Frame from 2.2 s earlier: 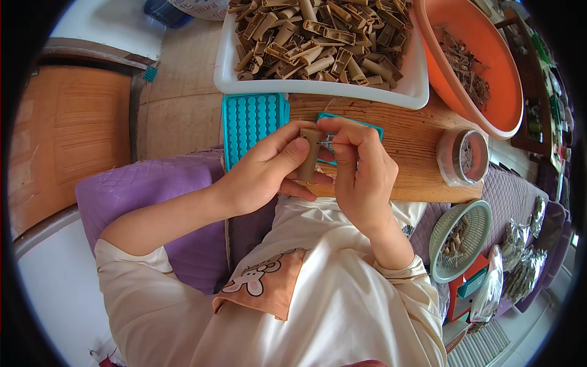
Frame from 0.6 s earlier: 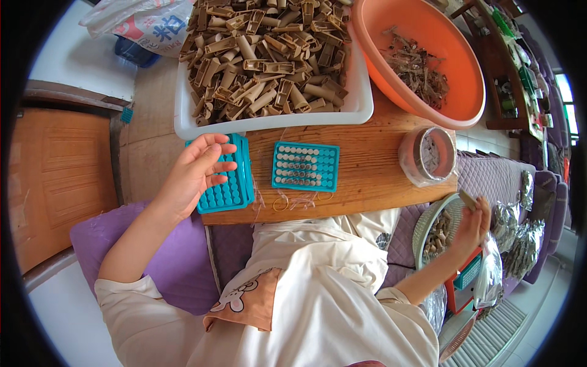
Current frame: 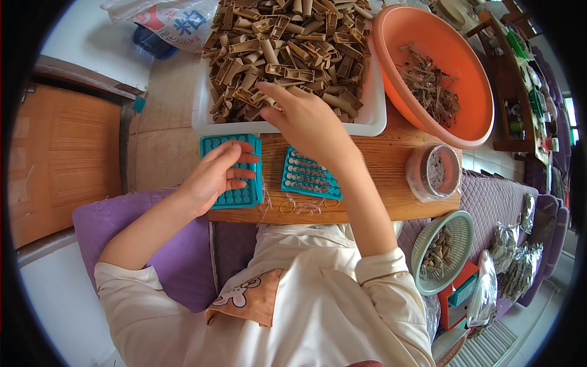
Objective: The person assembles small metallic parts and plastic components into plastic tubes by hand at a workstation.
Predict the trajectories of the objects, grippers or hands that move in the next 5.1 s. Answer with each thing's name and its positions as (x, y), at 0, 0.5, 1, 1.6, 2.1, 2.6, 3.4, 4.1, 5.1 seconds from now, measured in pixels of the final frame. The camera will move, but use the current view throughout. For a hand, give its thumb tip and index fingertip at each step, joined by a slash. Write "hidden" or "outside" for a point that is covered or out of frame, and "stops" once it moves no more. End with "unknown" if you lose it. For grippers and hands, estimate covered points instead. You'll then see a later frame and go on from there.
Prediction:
tan plastic half shell: hidden (231, 143) (232, 153) (234, 160) (237, 162) (257, 170) (249, 189) (256, 191) (260, 194)
wire string light with circuit board: hidden hidden hidden hidden (459, 67) (336, 142) (279, 200) (267, 197) (271, 199)
left hand: (238, 144)/(250, 148) (232, 138)/(245, 141) (234, 146)/(243, 149) (236, 154)/(243, 158) (238, 156)/(246, 161) (255, 163)/(270, 166) (264, 193)/(269, 191) (262, 208)/(262, 177) (264, 220)/(269, 178)
right hand: (270, 111)/(269, 90) (265, 186)/(242, 168) (413, 56)/(415, 53) (402, 73)/(403, 63) (475, 34)/(465, 32) (336, 152)/(334, 131) (280, 211)/(292, 194) (268, 205)/(280, 201) (270, 208)/(281, 206)

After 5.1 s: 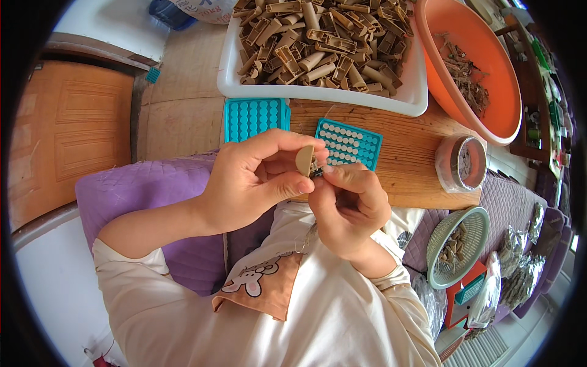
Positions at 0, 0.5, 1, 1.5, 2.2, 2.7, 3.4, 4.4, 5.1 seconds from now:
tan plastic half shell: (306, 161) (308, 169) (293, 143) (283, 134) (288, 143) (293, 161) (301, 171) (293, 183) (305, 185)
wire string light with circuit board: (316, 168) (318, 173) (297, 169) (293, 175) (288, 176) (293, 163) (299, 168) (295, 179) (305, 184)
silver button battery: hidden hidden hidden hidden hidden hidden (358, 162) (300, 179) (308, 188)
left hand: (309, 191)/(317, 144) (309, 195)/(314, 149) (299, 151)/(308, 121) (280, 129)/(294, 108) (284, 142)/(292, 117) (293, 156)/(302, 136) (302, 171)/(308, 150) (295, 177)/(307, 170) (302, 189)/(312, 177)
right hand: (311, 179)/(327, 177) (314, 182)/(331, 185) (312, 167)/(317, 161) (303, 163)/(313, 159) (292, 160)/(309, 138) (314, 165)/(323, 149) (357, 168)/(364, 165) (347, 171)/(353, 159) (337, 186)/(348, 183)

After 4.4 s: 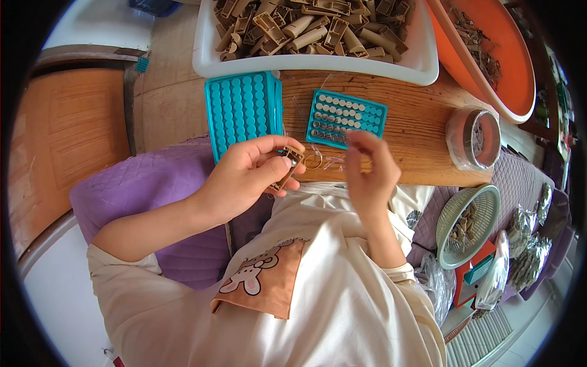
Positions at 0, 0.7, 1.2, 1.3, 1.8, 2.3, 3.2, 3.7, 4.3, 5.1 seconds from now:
tan plastic half shell: (286, 167) (300, 169) (303, 170) (301, 171) (306, 184) (300, 179) (300, 173) (306, 178) (308, 190) (307, 193)
wire string light with circuit board: (288, 162) (300, 167) (302, 171) (300, 171) (305, 184) (302, 176) (300, 174) (305, 180) (311, 187) (310, 191)
silver button battery: (293, 162) (303, 172) hidden hidden hidden hidden hidden hidden hidden hidden
silver button battery: hidden (349, 147) (349, 147) (349, 147) (349, 147) (350, 144) (306, 179) (351, 312) hidden hidden
left hand: (287, 161)/(301, 151) (296, 175)/(308, 159) (296, 181)/(310, 161) (296, 181)/(308, 161) (303, 194)/(316, 181) (299, 182)/(311, 168) (296, 185)/(308, 165) (303, 192)/(315, 170) (308, 191)/(319, 183) (308, 192)/(320, 178)
right hand: (348, 149)/(355, 136) (337, 168)/(349, 165) (314, 181)/(319, 177) (313, 181)/(319, 179) (366, 143)/(379, 136) (354, 149)/(359, 140) (312, 184)/(317, 177) (316, 161)/(319, 149) (402, 181)/(399, 182) (406, 175)/(405, 170)

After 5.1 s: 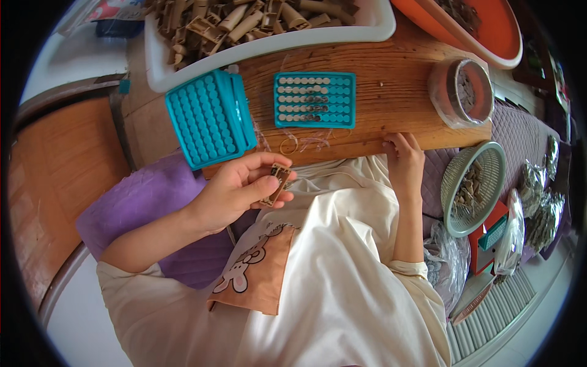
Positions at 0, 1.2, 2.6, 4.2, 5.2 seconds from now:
tan plastic half shell: (276, 182) (255, 164) (263, 169) (234, 157) (223, 148)
wire string light with circuit board: (279, 179) (264, 166) (268, 173) (249, 159) (242, 149)
low wooden table: (385, 96) (385, 96) (383, 97) (371, 44) (371, 44)
left hand: (275, 181)/(288, 164) (252, 164)/(268, 146) (260, 172)/(276, 158) (233, 153)/(244, 137) (222, 142)/(234, 127)
right hand: (391, 143)/(390, 138) (398, 31)/(398, 24) (381, 154)/(390, 142) (394, 104)/(385, 97) (354, 129)/(355, 127)

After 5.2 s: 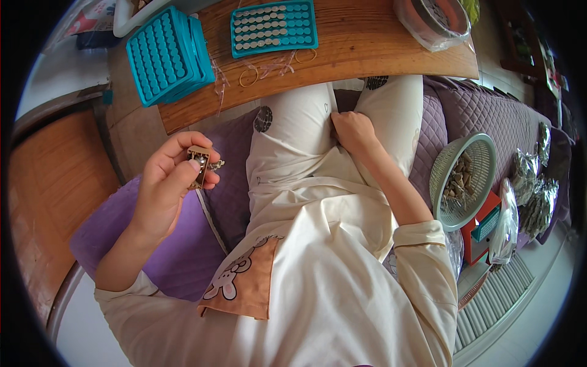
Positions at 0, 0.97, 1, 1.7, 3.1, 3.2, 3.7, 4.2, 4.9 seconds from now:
tan plastic half shell: (196, 166) (195, 160) (197, 161) (201, 161) (220, 177) (219, 178) (219, 173) (224, 169) (215, 163)
wire string light with circuit board: (215, 165) (209, 161) (210, 162) (215, 162) (227, 179) (226, 181) (228, 177) hidden hidden
low wooden table: (350, 39) (349, 27) (349, 26) (354, 38) (344, 112) stops
silver button battery: hidden hidden hidden hidden (265, 135) (261, 128) (233, 176) hidden hidden
left hand: (194, 160)/(205, 143) (193, 157)/(205, 140) (194, 157)/(206, 139) (198, 153)/(211, 137) (217, 187)/(230, 157) (216, 190)/(229, 159) (219, 191)/(228, 155) (224, 181)/(233, 158) (218, 176)/(229, 150)
right hand: (337, 128)/(338, 126) (363, 80)/(354, 87) (365, 75)/(355, 83) (361, 81)/(361, 93) (278, 142)/(259, 131) (275, 139)/(260, 124) (240, 178)/(239, 170) (240, 173)/(236, 167) (223, 169)/(206, 135)

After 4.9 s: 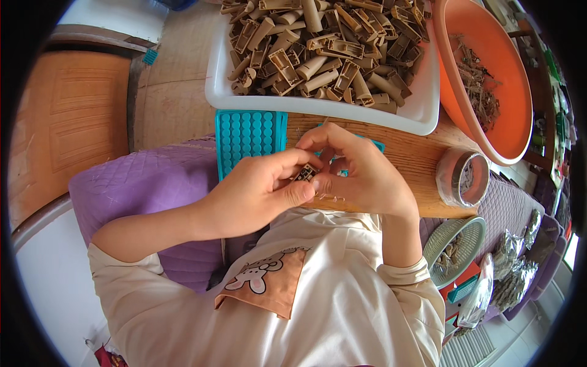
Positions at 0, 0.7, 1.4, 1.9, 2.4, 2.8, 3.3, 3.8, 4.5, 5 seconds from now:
tan plastic half shell: (305, 174) (296, 147) (297, 140) (290, 148) (307, 165) (301, 168) (304, 186) (312, 235) (317, 206) (304, 184)
wire string light with circuit board: hidden hidden (300, 139) (283, 136) (264, 134) (254, 142) (285, 149) (319, 217) (302, 215) (289, 213)
tan plastic half shell: hidden (310, 78) (426, 131) (310, 153) (321, 169) (302, 179) (300, 198) (316, 243) (313, 212) (300, 185)
left hand: (312, 186)/(316, 167) (304, 153)/(313, 135) (291, 136)/(307, 112) (294, 170)/(297, 125) (306, 201)/(314, 148) (317, 196)/(317, 163) (319, 231)/(327, 166) (307, 254)/(291, 227) (319, 242)/(323, 191) (295, 181)/(314, 167)
right hand: (312, 182)/(308, 148) (324, 78)/(316, 67) (431, 143)/(440, 137) (297, 174)/(303, 153) (291, 183)/(308, 167) (254, 185)/(260, 180) (283, 193)/(303, 182) (328, 245)/(337, 230) (315, 232)/(328, 212) (410, 211)/(408, 198)

